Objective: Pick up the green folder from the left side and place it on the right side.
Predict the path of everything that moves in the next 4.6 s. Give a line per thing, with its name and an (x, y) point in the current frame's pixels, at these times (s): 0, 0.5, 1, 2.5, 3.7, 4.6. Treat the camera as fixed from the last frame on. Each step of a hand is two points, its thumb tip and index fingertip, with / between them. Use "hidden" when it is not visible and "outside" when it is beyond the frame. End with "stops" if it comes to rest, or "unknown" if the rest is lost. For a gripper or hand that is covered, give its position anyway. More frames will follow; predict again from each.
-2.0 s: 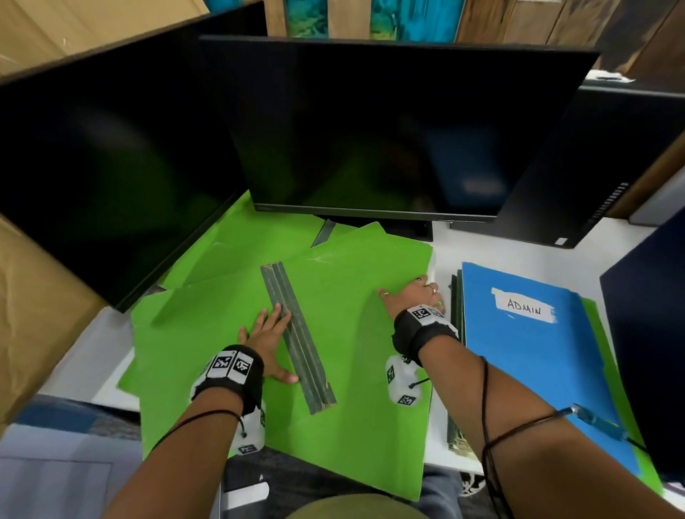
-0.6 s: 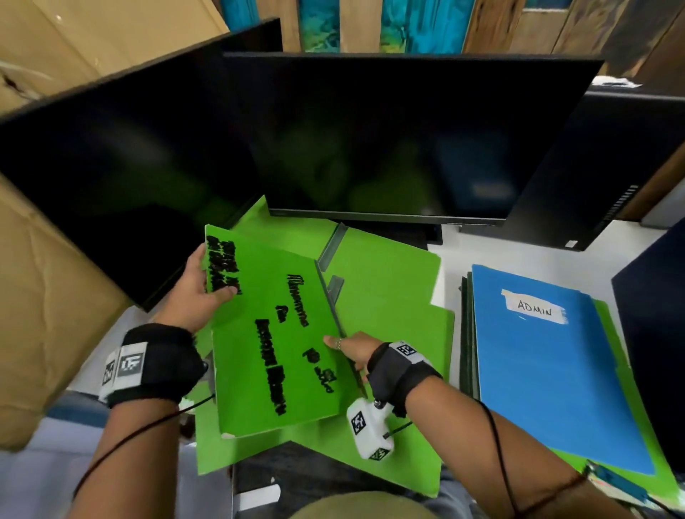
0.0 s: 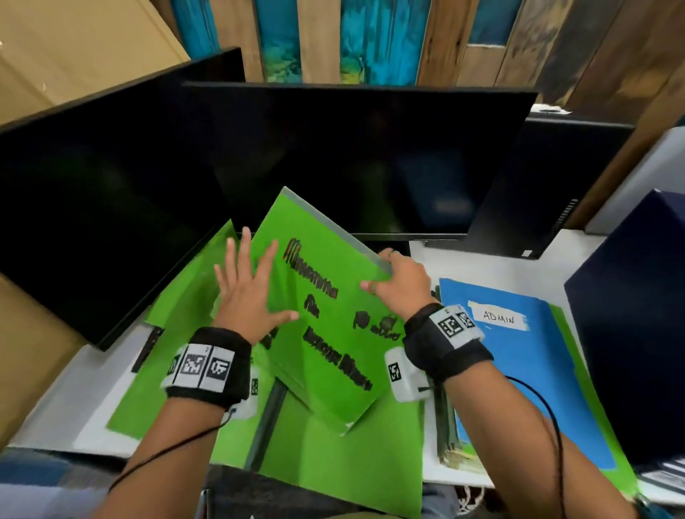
green folder with black lettering: (321, 305) (370, 272) (466, 272) (524, 371) stops
plain green folder: (273, 417) (273, 417) (273, 417) (276, 366) (281, 346) (290, 333)
left hand: (299, 312)/(270, 232) (383, 234)/(372, 192) (383, 229)/(378, 228) (288, 353)/(275, 322) (275, 296)/(254, 238) (260, 349)/(255, 315)
right hand: (358, 281)/(374, 259) (417, 240)/(437, 193) (510, 275)/(569, 276) (367, 369)/(404, 354) (314, 344)/(310, 338) (340, 321)/(353, 314)

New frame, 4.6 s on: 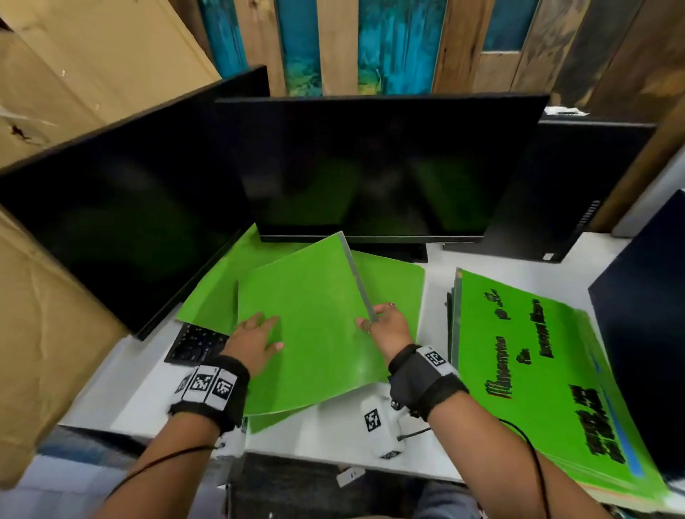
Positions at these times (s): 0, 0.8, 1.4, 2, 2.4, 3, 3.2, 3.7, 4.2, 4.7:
plain green folder: (308, 326) (560, 251) (609, 260) (555, 341) (559, 354) stops
plain green folder: (391, 280) (391, 280) (391, 280) (391, 280) (342, 288) (313, 313) (317, 308) (365, 330) (354, 346) (490, 218)
left hand: (280, 343)/(276, 312) (556, 264)/(553, 192) (485, 225)/(495, 248) (450, 340)/(452, 332) (347, 355)/(321, 302) (325, 360)/(289, 340) (331, 331)/(296, 338) (300, 289)/(323, 307) (337, 351)/(311, 344) (455, 214)/(457, 224)
right hand: (356, 318)/(368, 312) (536, 253)/(538, 200) (583, 341)/(542, 276) (498, 364)/(492, 340) (398, 317)/(403, 320) (394, 322)/(406, 330) (388, 301)/(387, 306) (377, 331)/(393, 331) (384, 335)/(383, 334) (428, 263)/(428, 218)

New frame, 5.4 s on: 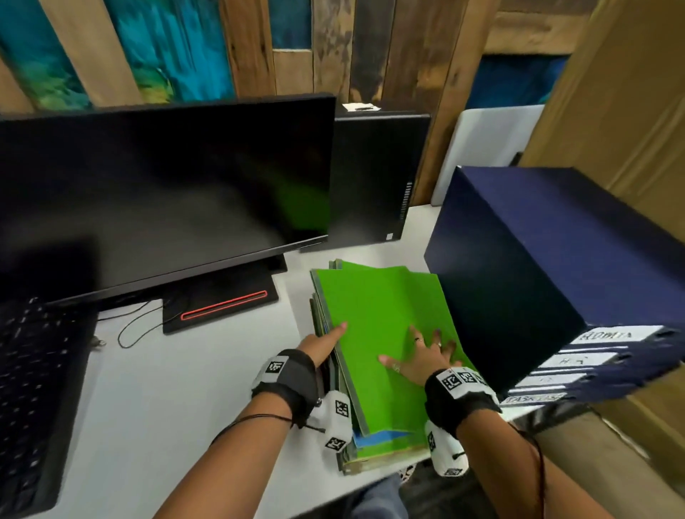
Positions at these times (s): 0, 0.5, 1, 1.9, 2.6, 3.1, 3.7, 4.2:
plain green folder: (426, 287) (426, 287) (451, 224) hidden hidden hidden hidden hidden
plain green folder: (380, 342) (372, 328) (349, 279) (371, 308) (371, 306) (361, 307) (368, 333) (373, 298)
stack of folders with blue ADMIN folder: (380, 441) (375, 438) (363, 297) (370, 287) (368, 288) (362, 292) (367, 335) (369, 310)
left hand: (348, 322)/(318, 341) (361, 324)/(326, 334) (319, 310)/(304, 276) (284, 248)/(253, 224) (338, 276)/(277, 219) (312, 338)/(274, 282) (320, 338)/(300, 319) (334, 317)/(307, 315)
right hand: (378, 357)/(414, 327) (375, 357)/(412, 324) (405, 284)/(432, 269) (439, 221)/(437, 217) (412, 265)/(440, 228) (395, 320)/(420, 290) (409, 346)/(431, 327) (403, 301)/(426, 286)

